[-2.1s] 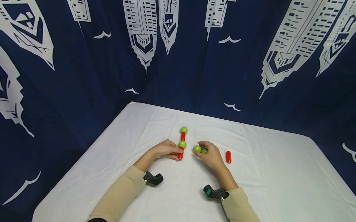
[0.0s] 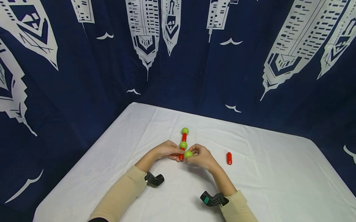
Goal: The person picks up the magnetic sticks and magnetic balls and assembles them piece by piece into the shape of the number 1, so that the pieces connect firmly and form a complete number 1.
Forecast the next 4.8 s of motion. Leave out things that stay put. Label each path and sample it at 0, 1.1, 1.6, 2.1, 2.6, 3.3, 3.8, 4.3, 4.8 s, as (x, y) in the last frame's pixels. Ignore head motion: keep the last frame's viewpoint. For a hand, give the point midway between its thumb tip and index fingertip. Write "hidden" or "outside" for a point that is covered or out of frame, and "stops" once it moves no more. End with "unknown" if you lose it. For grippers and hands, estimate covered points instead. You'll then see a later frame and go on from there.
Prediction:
chain of green magnetic balls and red sticks: (184, 144) (183, 144) (183, 144) (183, 144) (184, 142) (185, 138) stops
green magnetic ball: (188, 155) (182, 162) (181, 162) (181, 161) (182, 159) (185, 155) stops
right hand: (191, 156) (185, 164) (185, 164) (185, 163) (186, 162) (189, 156) (188, 154) (188, 154) (194, 148)

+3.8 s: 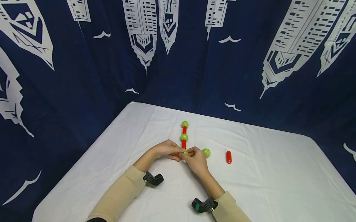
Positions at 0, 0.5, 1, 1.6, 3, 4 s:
red magnetic stick: (229, 157) (229, 157) (229, 157) hidden (229, 158) (222, 150)
right hand: (187, 154) (188, 153) (193, 147) (209, 141) (235, 154) (227, 148)

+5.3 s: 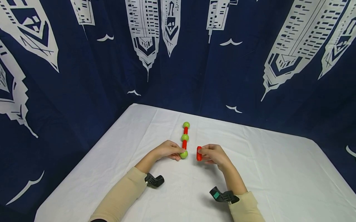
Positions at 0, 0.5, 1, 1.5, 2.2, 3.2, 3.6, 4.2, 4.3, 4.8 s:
green magnetic ball: (184, 155) (184, 155) (184, 155) (184, 154) (184, 154) (184, 152) (185, 149) stops
red magnetic stick: (199, 154) (190, 160) (185, 165) (183, 164) (183, 164) (183, 162) (184, 158) stops
right hand: (203, 151) (194, 157) (188, 162) (187, 161) (187, 163) (185, 168) (186, 165) stops

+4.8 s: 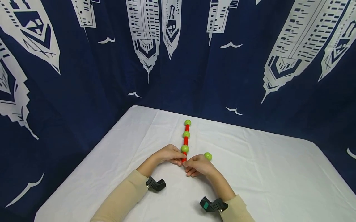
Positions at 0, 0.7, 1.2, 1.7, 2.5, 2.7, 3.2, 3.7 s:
green magnetic ball: (207, 157) (207, 157) (207, 157) (208, 157) (206, 156) (202, 158) (187, 168) (182, 171)
right hand: (188, 165) (207, 150) (212, 151) (210, 155) (208, 156) (204, 158) (191, 169) (186, 173)

